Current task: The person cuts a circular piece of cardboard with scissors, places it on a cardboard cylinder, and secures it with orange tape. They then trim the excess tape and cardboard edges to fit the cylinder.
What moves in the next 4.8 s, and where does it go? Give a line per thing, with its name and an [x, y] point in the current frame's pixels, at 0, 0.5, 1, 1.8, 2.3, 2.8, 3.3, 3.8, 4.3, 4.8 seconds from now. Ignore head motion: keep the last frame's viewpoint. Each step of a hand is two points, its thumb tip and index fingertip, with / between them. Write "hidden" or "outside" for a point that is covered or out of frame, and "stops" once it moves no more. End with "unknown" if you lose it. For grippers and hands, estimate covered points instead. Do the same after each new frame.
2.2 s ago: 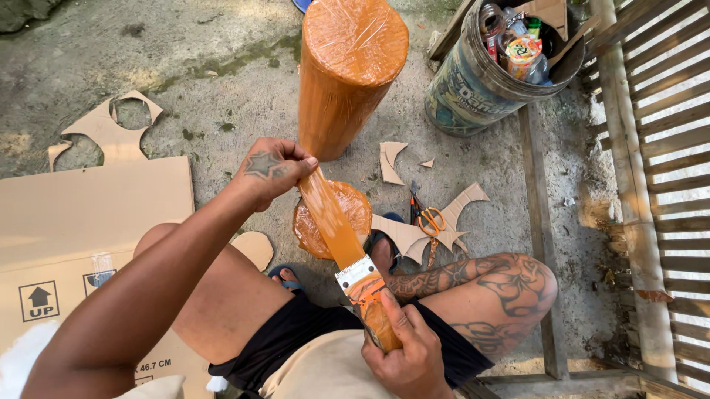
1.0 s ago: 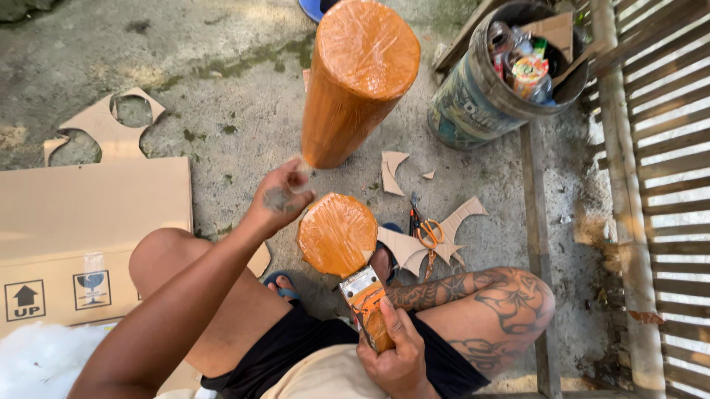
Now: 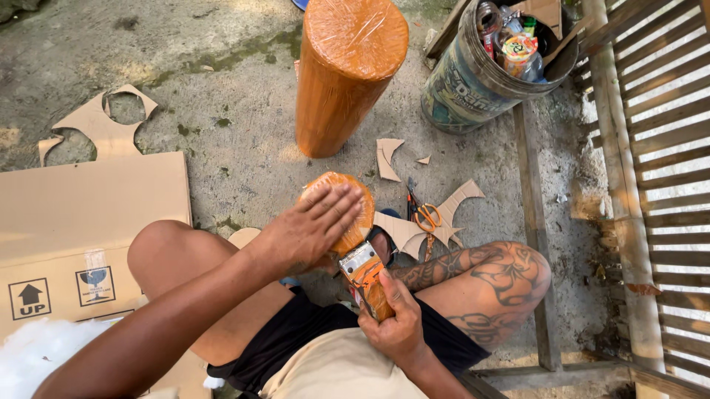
orange tape dispenser: [368, 279] [371, 286] [371, 286] [409, 282] [392, 292] [381, 304] [376, 305] [379, 298] [382, 279] [379, 278]
left hand: [333, 270]/[358, 201] [339, 259]/[366, 232] [361, 251]/[361, 235] [343, 267]/[358, 243] [361, 292]/[365, 276] [349, 287]/[353, 283] [343, 278]/[345, 280] [319, 227]/[321, 230] [299, 172]/[298, 179] [303, 180]/[304, 187]
right hand: [366, 305]/[384, 268] [371, 313]/[383, 276] [379, 319]/[379, 264] [420, 309]/[417, 256] [401, 314]/[404, 298] [396, 329]/[384, 319] [388, 331]/[386, 314] [393, 329]/[392, 290] [395, 315]/[398, 268] [393, 314]/[394, 267]

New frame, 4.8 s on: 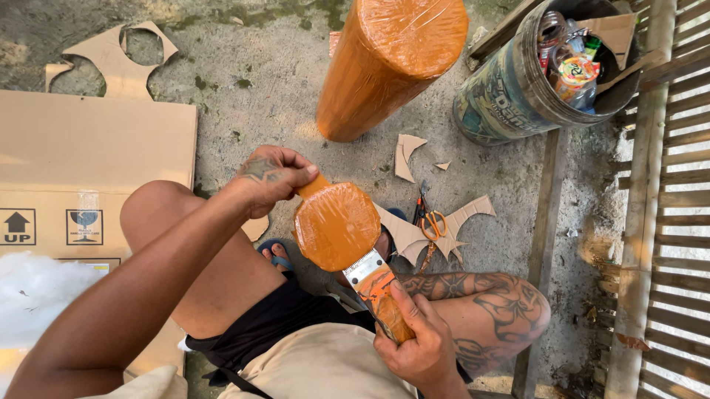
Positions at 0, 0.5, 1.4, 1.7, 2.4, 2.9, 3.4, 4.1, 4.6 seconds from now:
orange tape dispenser: [378, 292] [376, 292] [376, 280] [375, 284] [376, 282] [408, 201] [414, 211] stops
partly taped cardboard cylinder: [337, 226] [333, 231] [340, 238] [345, 229] [342, 242] [350, 235] [342, 200] [324, 244] [328, 244]
left hand: [318, 169]/[317, 176] [314, 182]/[299, 158] [349, 292]/[361, 214] [342, 282]/[379, 235] [360, 262]/[371, 237] [352, 266]/[375, 237] [328, 237]/[312, 186] [317, 244]/[312, 193] [355, 263]/[303, 193]
right hand: [384, 330]/[396, 284] [377, 320]/[390, 283] [372, 309]/[391, 277] [372, 308]/[392, 278] [389, 321]/[385, 270] [405, 215]/[396, 194] [362, 242]/[382, 182] [329, 275]/[366, 181] [341, 167]/[344, 177]

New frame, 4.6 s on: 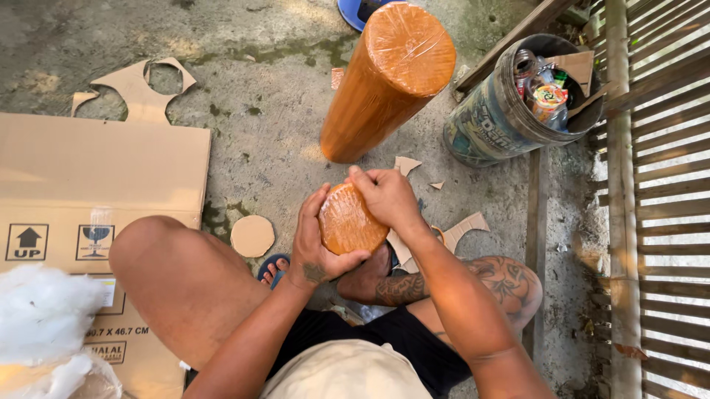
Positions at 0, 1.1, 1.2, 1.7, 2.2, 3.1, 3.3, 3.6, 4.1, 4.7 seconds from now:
partly taped cardboard cylinder: [353, 219] [309, 198] [286, 197] [353, 223] [304, 223] [317, 231] [325, 237] [344, 242] [336, 270] [342, 286]
round cardboard disc: [252, 236] [252, 236] [252, 236] [252, 236] [252, 236] [253, 185] [270, 175] [321, 216] [306, 233] [325, 247]
left hand: [368, 254]/[321, 190] [324, 206]/[276, 159] [265, 176]/[223, 140] [233, 186]/[265, 169] [292, 225]/[284, 238] [239, 172]/[229, 162] [233, 180]/[223, 168] [290, 233]/[276, 220] [280, 255]/[265, 245] [297, 262]/[285, 252]
right hand: [352, 171]/[354, 183] [383, 208]/[391, 180] [397, 204]/[394, 202] [437, 265]/[461, 205] [326, 240]/[331, 178] [344, 301]/[338, 191] [346, 302]/[344, 213] [347, 259]/[385, 219] [360, 272]/[374, 222] [354, 267]/[369, 250]

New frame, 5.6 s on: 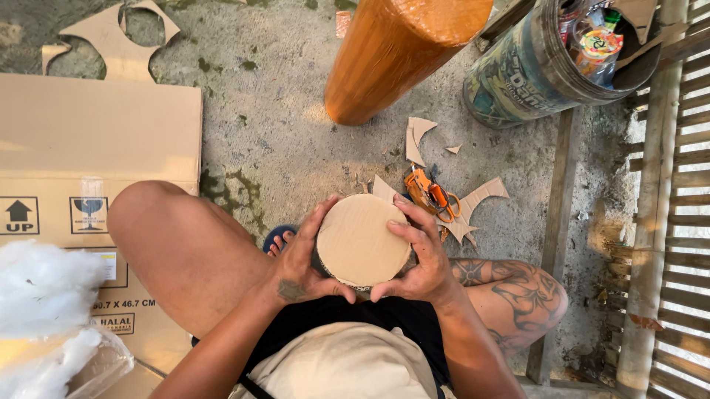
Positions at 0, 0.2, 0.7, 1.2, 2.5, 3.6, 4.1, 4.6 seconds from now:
partly taped cardboard cylinder: [362, 255] [361, 244] [357, 261] [342, 229] [356, 234] [362, 244] [359, 244] [357, 233]
round cardboard disc: [364, 239] [364, 248] [366, 251] [405, 208] [356, 226] [374, 235] [402, 236] [391, 228]
left hand: [355, 303]/[322, 207] [363, 291]/[326, 211] [336, 278]/[329, 226] [369, 274]/[306, 231] [342, 293]/[312, 193] [370, 295]/[334, 217] [370, 298]/[332, 212] [366, 288]/[355, 181]
right hand: [370, 302]/[392, 224] [361, 304]/[390, 233] [374, 319]/[397, 248] [409, 265]/[433, 212] [362, 283]/[383, 228] [404, 228]/[437, 180] [416, 272]/[446, 231] [409, 252]/[436, 216]

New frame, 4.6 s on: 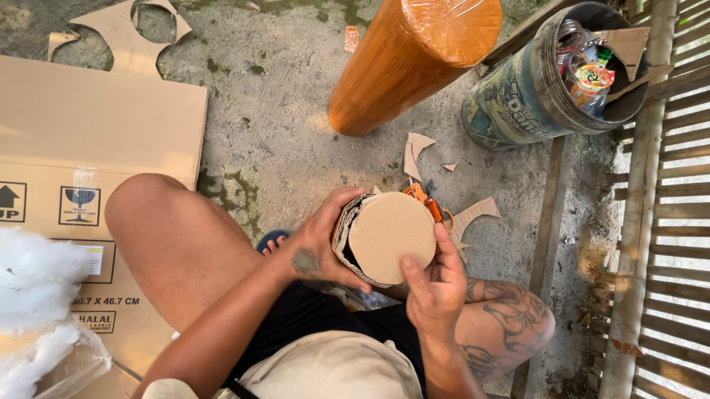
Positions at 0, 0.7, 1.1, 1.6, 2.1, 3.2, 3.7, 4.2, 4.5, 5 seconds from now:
partly taped cardboard cylinder: [357, 239] [363, 224] [360, 218] [363, 219] [362, 220] [362, 220] [364, 218] [361, 219] [359, 216] [360, 202]
round cardboard disc: [392, 237] [366, 213] [367, 208] [368, 211] [365, 214] [367, 208] [371, 207] [365, 209] [371, 207] [452, 168]
left hand: [363, 294]/[360, 188] [341, 253]/[324, 183] [322, 213]/[324, 187] [341, 241]/[331, 191] [329, 221]/[328, 187] [340, 249]/[328, 184] [341, 253]/[335, 185] [339, 243]/[333, 185] [337, 242]/[338, 180] [342, 249]/[344, 175]
right hand: [407, 262]/[436, 228] [385, 243]/[397, 205] [373, 272]/[402, 201] [375, 269]/[393, 220] [369, 271]/[405, 197] [377, 268]/[405, 209] [371, 266]/[402, 208] [370, 269]/[399, 194] [367, 268]/[398, 196] [451, 199]/[455, 183]

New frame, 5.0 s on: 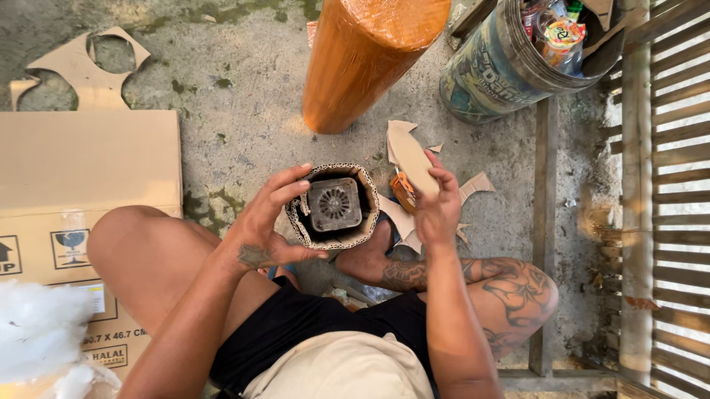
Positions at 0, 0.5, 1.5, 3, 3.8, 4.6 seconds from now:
partly taped cardboard cylinder: [332, 207] [312, 190] [336, 156] [406, 268] [399, 307] [416, 320]
round cardboard disc: [413, 161] [407, 216] [425, 223] stops
orange-handled scissors: [436, 203] [436, 203] [466, 199] [479, 259] [467, 274] [473, 286]
left hand: [323, 256]/[308, 183] [321, 247]/[288, 198] [343, 202]/[334, 178] [376, 313]/[395, 204] [360, 349]/[398, 241] [368, 362]/[425, 258]
right hand: [426, 188]/[431, 170] [405, 227]/[413, 224] [457, 196]/[469, 197] [467, 282]/[500, 247] [470, 282]/[493, 263] [476, 298]/[493, 264]

